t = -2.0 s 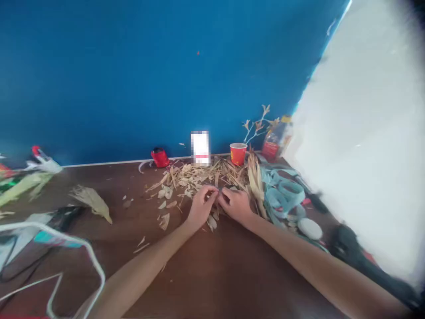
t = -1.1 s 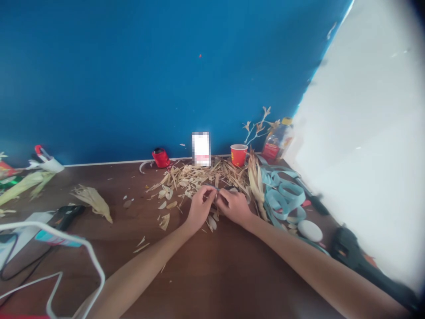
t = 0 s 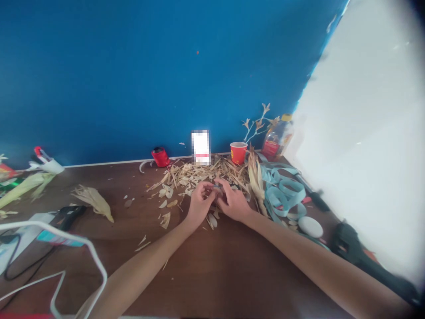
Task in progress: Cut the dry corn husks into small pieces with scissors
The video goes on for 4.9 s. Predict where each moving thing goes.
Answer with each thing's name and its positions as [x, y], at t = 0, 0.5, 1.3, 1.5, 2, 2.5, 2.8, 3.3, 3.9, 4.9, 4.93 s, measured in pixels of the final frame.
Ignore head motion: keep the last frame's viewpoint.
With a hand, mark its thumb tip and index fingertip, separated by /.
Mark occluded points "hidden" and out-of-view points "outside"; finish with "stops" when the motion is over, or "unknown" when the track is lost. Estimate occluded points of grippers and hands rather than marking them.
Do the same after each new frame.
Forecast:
small dry corn husk piece: [216, 189] [214, 188] [216, 188] [210, 188] [210, 188] [209, 184] [208, 185] [202, 183] stops
left hand: [215, 191]/[213, 186] [213, 188]/[210, 186] [215, 190]/[216, 191] [209, 187]/[211, 189] [212, 188]/[214, 188] [210, 186]/[213, 191] [210, 186]/[211, 188] [204, 184]/[206, 189] stops
right hand: [220, 197]/[216, 181] [227, 190]/[222, 177] [224, 192]/[220, 180] [228, 188]/[225, 185] [235, 193]/[227, 186] [237, 191]/[225, 182] [238, 192]/[225, 180] [220, 193]/[217, 187] [218, 199]/[213, 191] stops

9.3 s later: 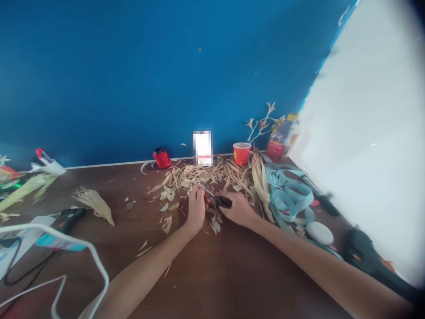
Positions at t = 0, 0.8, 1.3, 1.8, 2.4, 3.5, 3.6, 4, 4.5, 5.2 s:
right hand: [220, 206]/[213, 196] [220, 206]/[213, 195] [222, 204]/[214, 196] [224, 199]/[219, 189] [222, 205]/[216, 195] stops

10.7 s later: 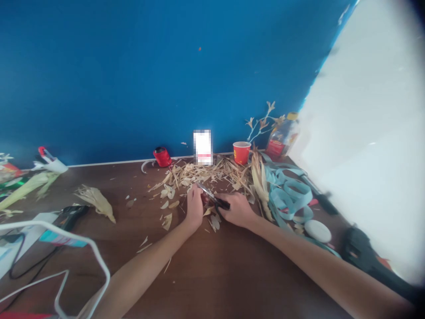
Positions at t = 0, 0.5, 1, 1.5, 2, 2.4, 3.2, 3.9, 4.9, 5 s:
black-handled scissors: [216, 200] [220, 197] [218, 197] [218, 198] [218, 198] [218, 198] [222, 192] [221, 194] [218, 197] [218, 197]
right hand: [220, 207]/[214, 197] [221, 202]/[216, 193] [221, 205]/[216, 195] [221, 205]/[215, 195] [221, 205]/[216, 195] [221, 205]/[214, 194] [223, 197]/[218, 186] [221, 200]/[217, 191] [221, 205]/[215, 195] [221, 203]/[216, 193]

